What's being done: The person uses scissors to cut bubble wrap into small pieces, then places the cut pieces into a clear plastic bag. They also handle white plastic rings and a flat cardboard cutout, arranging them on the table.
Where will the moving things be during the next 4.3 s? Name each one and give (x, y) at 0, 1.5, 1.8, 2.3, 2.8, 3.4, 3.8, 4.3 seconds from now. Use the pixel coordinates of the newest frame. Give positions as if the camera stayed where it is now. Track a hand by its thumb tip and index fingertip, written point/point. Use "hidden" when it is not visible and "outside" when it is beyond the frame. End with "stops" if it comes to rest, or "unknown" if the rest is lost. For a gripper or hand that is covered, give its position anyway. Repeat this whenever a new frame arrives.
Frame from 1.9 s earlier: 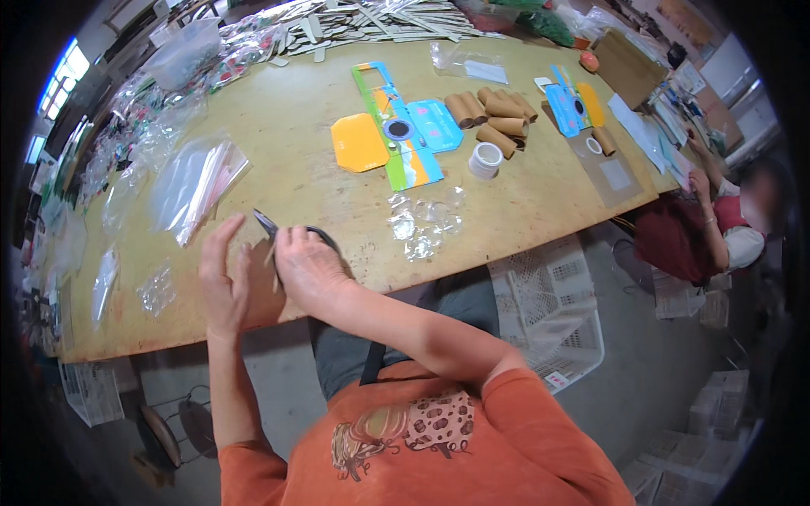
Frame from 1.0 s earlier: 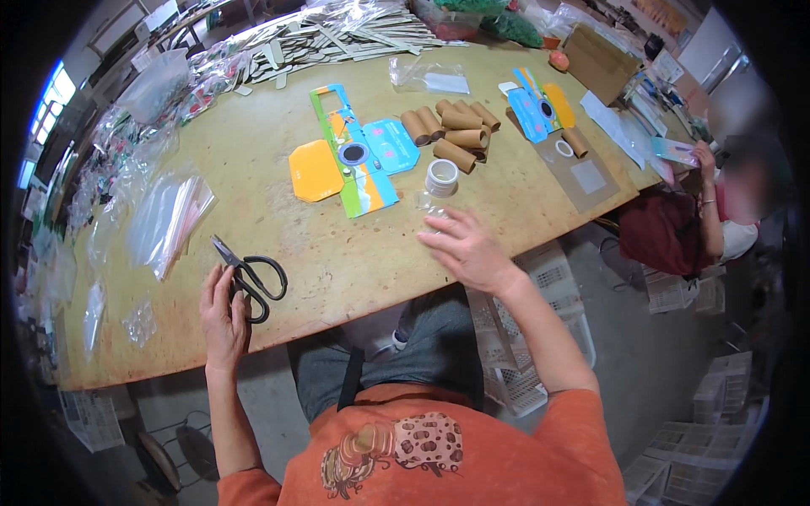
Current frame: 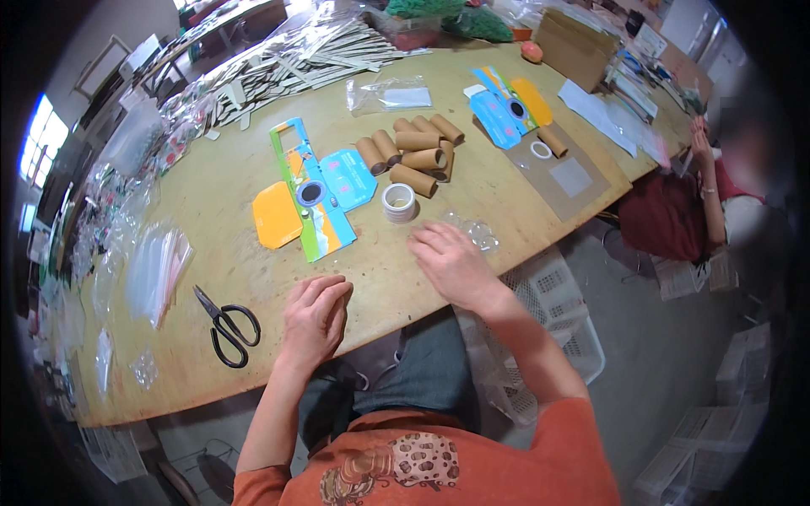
stack of printed cardboard cutouts: (311, 194) (307, 202) (278, 243) stops
clear plastic bag: (387, 95) (387, 95) (387, 95) (355, 90) (376, 46) (320, 393) (298, 427) (254, 341)
stack of white square sheets: (406, 97) (406, 97) (406, 97) (395, 79) (385, 61) (323, 408) (305, 451) (244, 336)
left hand: (342, 299)/(346, 288) (280, 256)/(277, 194) (264, 303)/(253, 238) (299, 343)/(295, 333) (303, 348)/(298, 334) (273, 401)/(257, 381) (262, 429)/(270, 430) (285, 365)/(286, 360)
right hand: (421, 260)/(415, 244) (444, 243)/(440, 230) (460, 198)/(457, 185) (348, 100)/(371, 96) (380, 32)/(381, 37) (290, 390)/(292, 382) (283, 404)/(280, 397) (289, 370)/(293, 375)

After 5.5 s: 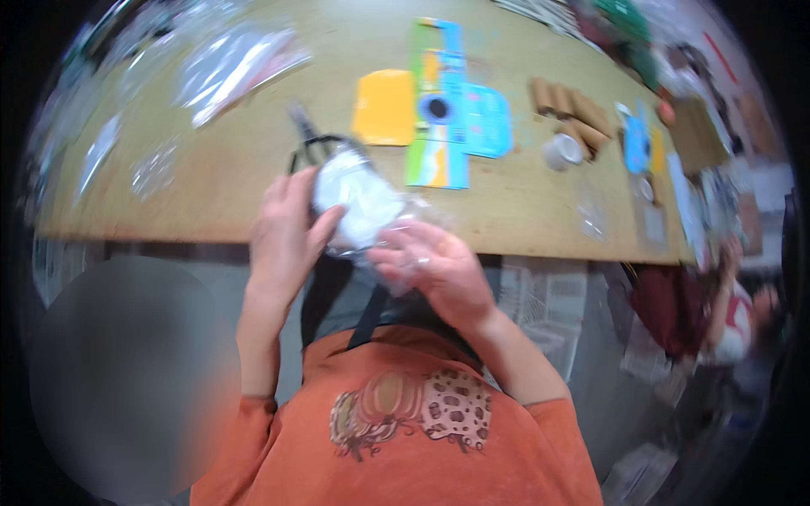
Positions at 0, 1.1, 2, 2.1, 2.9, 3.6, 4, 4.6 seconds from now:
clear plastic bag: (373, 218) (373, 226) (220, 155) (220, 155) (229, 154) stops
stack of white square sheets: (357, 200) (432, 257) (542, 203) stops
stack of white rings: (562, 152) (562, 152) (553, 150) (552, 148) (613, 214) (620, 222) (615, 211) (620, 217)
white ring: hidden hidden hidden hidden (582, 171) (561, 159) stops
white ring: hidden hidden hidden hidden hidden hidden (602, 200) (588, 168)
left hand: (325, 203)/(305, 174) (312, 176)/(312, 186) (201, 143)/(193, 122) (212, 140)/(207, 117) (579, 191)/(573, 188) (578, 199)/(573, 193) (607, 206)/(602, 205) (607, 200)/(598, 200)
right hand: (408, 241)/(395, 221) (454, 269)/(437, 259) (551, 162)/(557, 153) (550, 162)/(554, 154) (596, 217)/(598, 206) (606, 224)/(606, 217) (599, 215)/(600, 204) (607, 219)/(607, 211)

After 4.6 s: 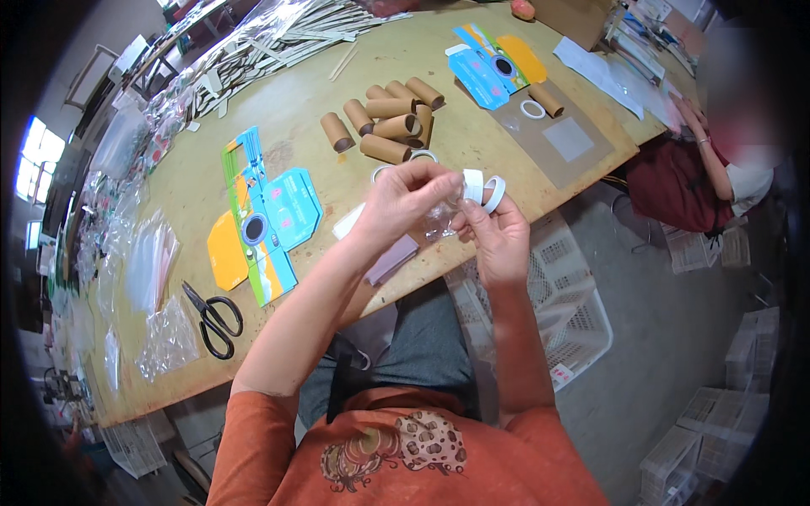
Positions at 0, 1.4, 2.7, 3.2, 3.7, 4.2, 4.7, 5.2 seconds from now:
stack of white rings: (481, 190) (519, 188) (524, 201) (533, 215) (429, 259) hidden hidden hidden
white ring: (461, 187) hidden (444, 156) stops
white ring: hidden hidden hidden hidden (428, 256) (406, 256) (346, 177) (341, 180)
white ring: hidden hidden hidden hidden (438, 257) (428, 258) (544, 179) (520, 188)
left hand: (455, 183)/(452, 187) (465, 166)/(462, 155) (493, 186)/(494, 191) (511, 212)/(509, 208) (429, 270)/(430, 266) (402, 265)/(407, 268) (347, 190)/(347, 182) (293, 309)/(277, 284)
right hand: (467, 203)/(465, 193) (503, 200)/(499, 188) (501, 209)/(499, 200) (515, 228)/(507, 217) (451, 287)/(456, 263) (429, 278)/(429, 274) (545, 195)/(546, 188) (474, 235)/(468, 224)

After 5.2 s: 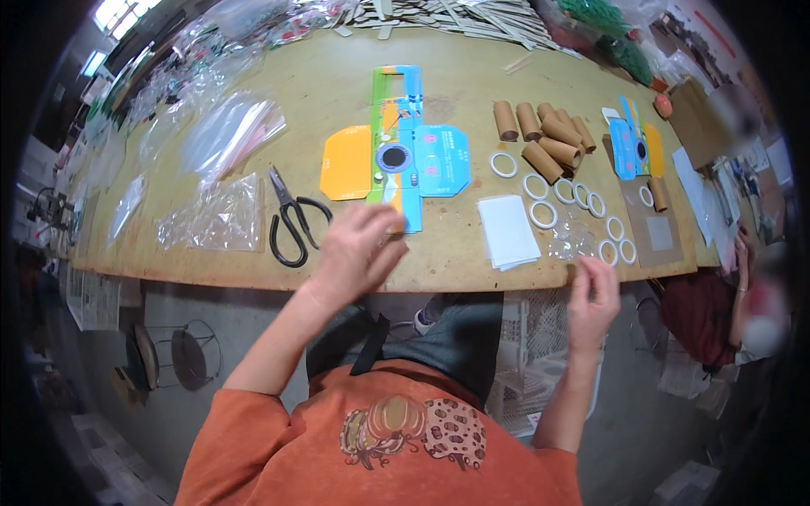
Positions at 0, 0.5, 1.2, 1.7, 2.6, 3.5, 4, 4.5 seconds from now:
black scissors: (292, 215) (292, 215) (292, 215) (292, 215) (130, 248) (135, 253) stops
stack of printed cardboard cutouts: (394, 157) (408, 157) (383, 132) (402, 167) (400, 165) (356, 209) (359, 214) (347, 226)
left hand: (403, 251)/(403, 221) (358, 151)/(339, 126) (327, 141)/(341, 119) (352, 304)/(341, 261) (129, 266)/(123, 251) (364, 298)/(360, 242) (356, 299)/(358, 269) (368, 312)/(367, 287)
right hand: (585, 269)/(585, 258) (449, 211)/(452, 203) (412, 221)/(415, 179) (436, 204)/(424, 196) (437, 205)/(427, 196) (398, 318)/(383, 321) (419, 307)/(398, 311) (403, 280)/(385, 270)

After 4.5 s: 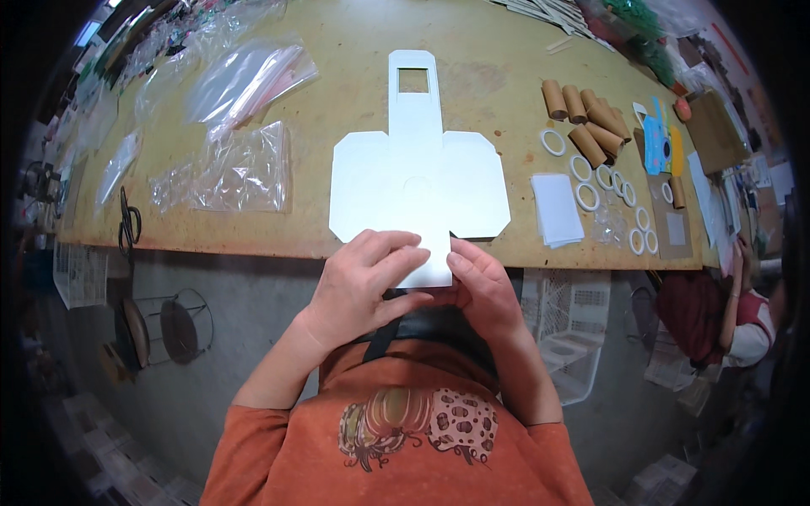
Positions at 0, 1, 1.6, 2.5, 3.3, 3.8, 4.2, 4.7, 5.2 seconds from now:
single printed cardboard cutout: (418, 187) (442, 202) (435, 202) (445, 185) (423, 201) (443, 196) (434, 196) (435, 201) (433, 204)
left hand: (417, 286)/(422, 259) (433, 334)/(435, 336) (378, 273)/(384, 234) (402, 283)/(413, 267) (395, 263)/(389, 222) (372, 243)/(321, 190) (351, 243)/(362, 211) (355, 234)/(355, 195) (381, 251)/(365, 196)
right hand: (458, 252)/(431, 240) (462, 244)/(445, 220) (466, 250)/(439, 227) (464, 228)/(434, 214) (447, 253)/(429, 229) (459, 240)/(452, 211) (454, 239)/(451, 204) (456, 252)/(431, 219) (433, 265)/(439, 218)

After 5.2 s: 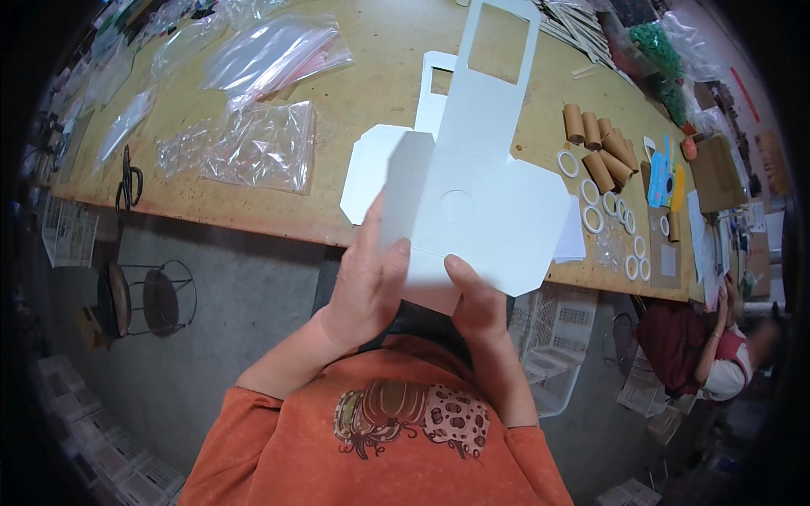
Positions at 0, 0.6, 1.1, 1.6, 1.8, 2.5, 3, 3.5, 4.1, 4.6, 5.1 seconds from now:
single printed cardboard cutout: (458, 206) (438, 211) (376, 175) (394, 193) (413, 214) (369, 180) (437, 234) (426, 273) (430, 281) (424, 279) (420, 273)
left hand: (406, 244)/(395, 189) (443, 243)/(426, 177) (385, 183)/(398, 170) (411, 221)/(419, 198) (431, 246)/(442, 218) (398, 205)/(400, 180) (436, 250)/(439, 204) (378, 168)/(386, 130) (376, 181)/(401, 150) (363, 192)/(405, 157) (380, 165)/(402, 151)
right hand: (449, 264)/(456, 220) (445, 268)/(433, 234) (435, 277)/(422, 246) (490, 252)/(484, 213) (550, 257)/(500, 211) (468, 256)/(470, 226) (468, 273)/(476, 229) (463, 305)/(467, 251) (459, 308)/(462, 254) (454, 306)/(456, 253) (452, 303)/(456, 256)

